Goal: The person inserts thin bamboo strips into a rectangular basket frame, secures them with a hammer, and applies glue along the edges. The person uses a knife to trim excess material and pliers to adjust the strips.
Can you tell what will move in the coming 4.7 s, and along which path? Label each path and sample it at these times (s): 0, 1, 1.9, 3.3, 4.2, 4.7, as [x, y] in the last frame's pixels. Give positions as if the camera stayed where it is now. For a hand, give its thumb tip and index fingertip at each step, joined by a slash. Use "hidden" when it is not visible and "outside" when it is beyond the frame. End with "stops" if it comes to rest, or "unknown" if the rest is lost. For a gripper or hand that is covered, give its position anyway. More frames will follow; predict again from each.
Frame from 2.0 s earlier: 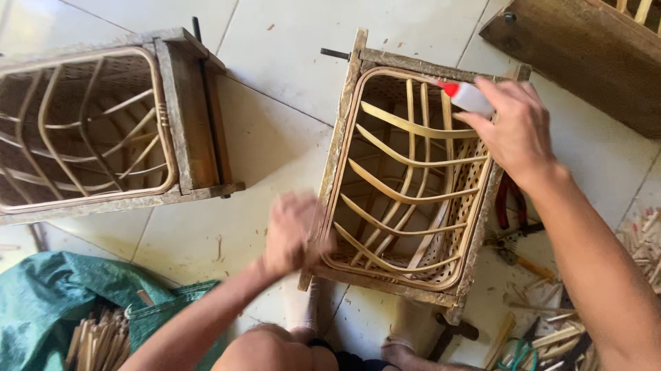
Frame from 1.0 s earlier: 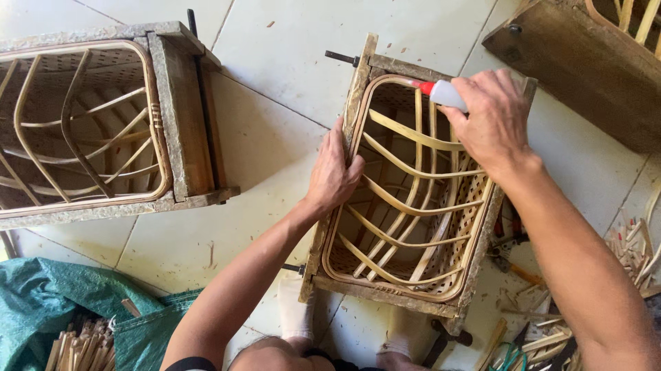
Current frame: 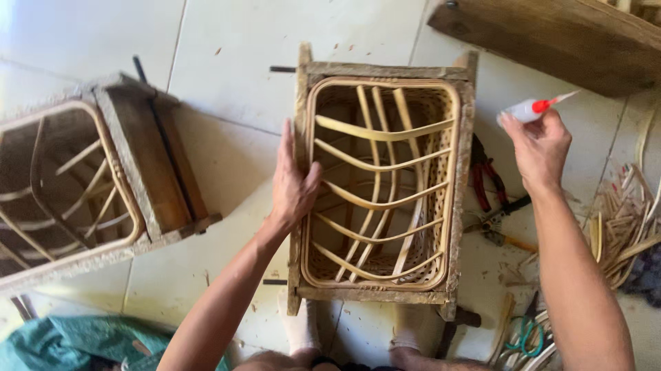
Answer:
small white glue bottle with red nozzle: [527, 110] [523, 164] stops
knife with dark pointed blade: hidden [600, 336] [551, 202] [328, 58] [324, 54] [320, 59]
left hand: [315, 165]/[283, 123] [304, 164]/[298, 145] [312, 139]/[280, 111] [304, 115]/[274, 74] stops
right hand: [510, 120]/[522, 111] [539, 315]/[544, 311] [565, 237]/[569, 215] [335, 43]/[355, 32] [332, 43]/[348, 20] [324, 58]/[343, 26]

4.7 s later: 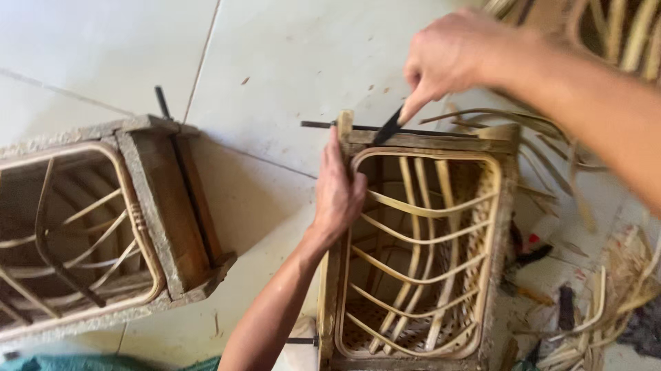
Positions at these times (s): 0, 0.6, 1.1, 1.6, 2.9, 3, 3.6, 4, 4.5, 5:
small white glue bottle with red nozzle: [541, 231] [541, 231] [541, 231] hidden [478, 338] [478, 351] outside outside [469, 370] outside
knife with dark pointed blade: [393, 125] [597, 305] hidden hidden [569, 318] stops
left hand: [355, 175]/[330, 126] [432, 161]/[442, 137] [409, 190]/[426, 168] [312, 337]/[303, 303] [335, 364]/[374, 356] [342, 360]/[372, 353] [334, 345]/[317, 299] [334, 343]/[317, 298] [339, 351]/[314, 298] [327, 349]/[310, 294]
right hand: [403, 132]/[429, 99] [583, 323]/[596, 316] [559, 294]/[559, 270] outside [480, 351]/[477, 351] [479, 361]/[477, 359] outside outside outside/[479, 370] outside

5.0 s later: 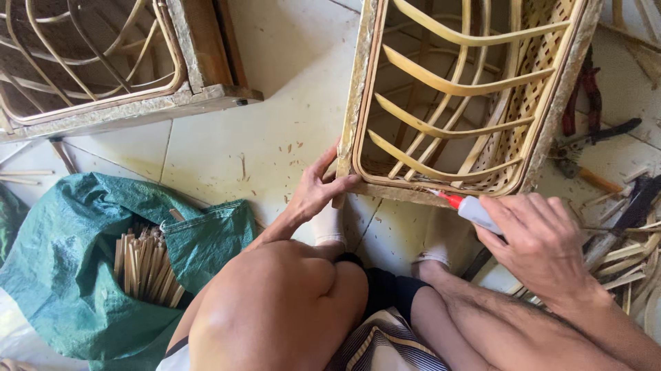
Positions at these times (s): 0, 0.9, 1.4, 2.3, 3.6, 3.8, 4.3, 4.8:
small white glue bottle with red nozzle: [475, 211] [427, 202] [437, 128] [381, 63] outside outside outside outside
left hand: [355, 180]/[343, 137] [354, 181]/[343, 137] [351, 169]/[345, 137] [351, 166]/[345, 137] [353, 162]/[348, 131] [354, 163]/[349, 131] [360, 166]/[352, 136] [360, 167]/[354, 135]
right hand: [480, 229]/[484, 197] [431, 217]/[434, 188] [458, 137]/[446, 106] [389, 48]/[376, 30] outside outside outside outside

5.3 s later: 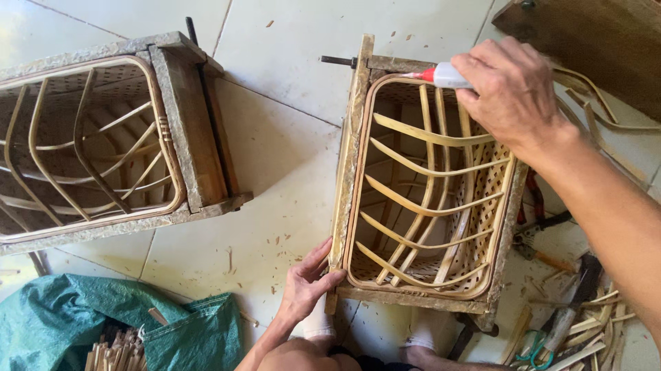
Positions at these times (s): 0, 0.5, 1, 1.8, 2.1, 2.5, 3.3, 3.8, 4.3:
small white glue bottle with red nozzle: [448, 75] [480, 89] [509, 99] [559, 96] [559, 99] [537, 173] [515, 204] [503, 245] [500, 296]
left hand: [341, 276]/[335, 241] [343, 275]/[337, 239] [341, 273]/[336, 240] [337, 269]/[331, 240] [335, 268]/[331, 240] [329, 265]/[325, 236] stops
right hand: [459, 85]/[464, 67] [486, 98]/[493, 81] [519, 112]/[525, 90] [565, 113]/[577, 88] [567, 117]/[576, 93] [549, 173]/[525, 175] [522, 203]/[508, 210] [510, 248]/[497, 251] [503, 295]/[492, 292]

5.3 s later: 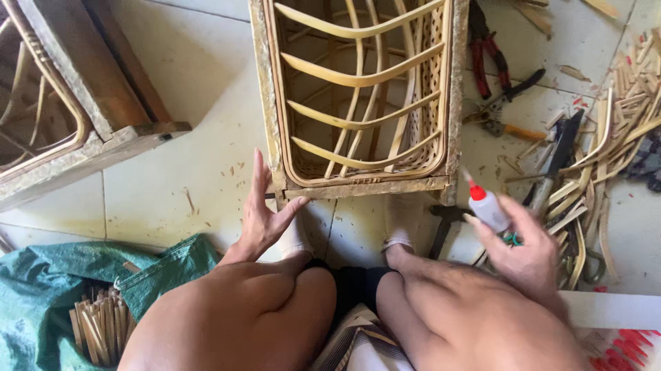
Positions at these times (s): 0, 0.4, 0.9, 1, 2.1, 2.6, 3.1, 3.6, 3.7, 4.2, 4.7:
small white glue bottle with red nozzle: [487, 209] [467, 186] [450, 188] [441, 186] [387, 188] [355, 195] [346, 157] [263, 125] [264, 125] [255, 56] outside
left hand: [303, 200]/[259, 153] [301, 198]/[280, 162] [300, 198]/[281, 163] [301, 198]/[280, 163] [288, 197]/[271, 160] [286, 198]/[266, 160] [278, 187]/[268, 158] [270, 175]/[265, 153] [271, 176]/[266, 152] [272, 173]/[264, 149] [272, 169]/[265, 145]
right hand: [473, 222]/[492, 196] [475, 202]/[477, 170] [458, 203]/[456, 172] [451, 202]/[447, 173] [396, 203]/[386, 173] [363, 205]/[359, 182] [362, 163]/[343, 139] [271, 113]/[251, 106] [274, 115]/[255, 106] [261, 32]/[249, 28] outside

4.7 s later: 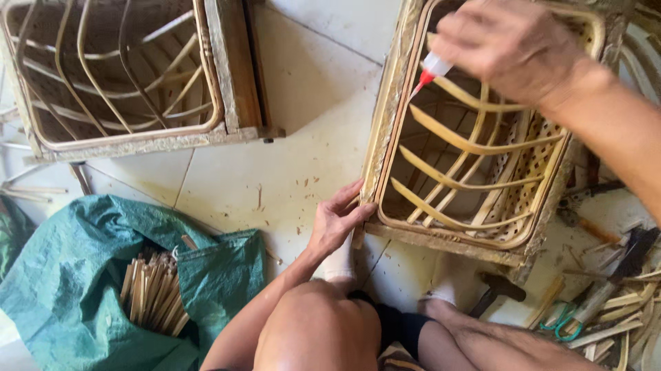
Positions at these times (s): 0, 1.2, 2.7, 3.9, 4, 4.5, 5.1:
small white glue bottle with red nozzle: [436, 65] outside outside [536, 5] outside [585, 7] [620, 11]
right hand: [446, 39]/[442, 37] outside outside [553, 14]/outside [570, 7]/outside [608, 14]/outside [641, 27]/[653, 2]

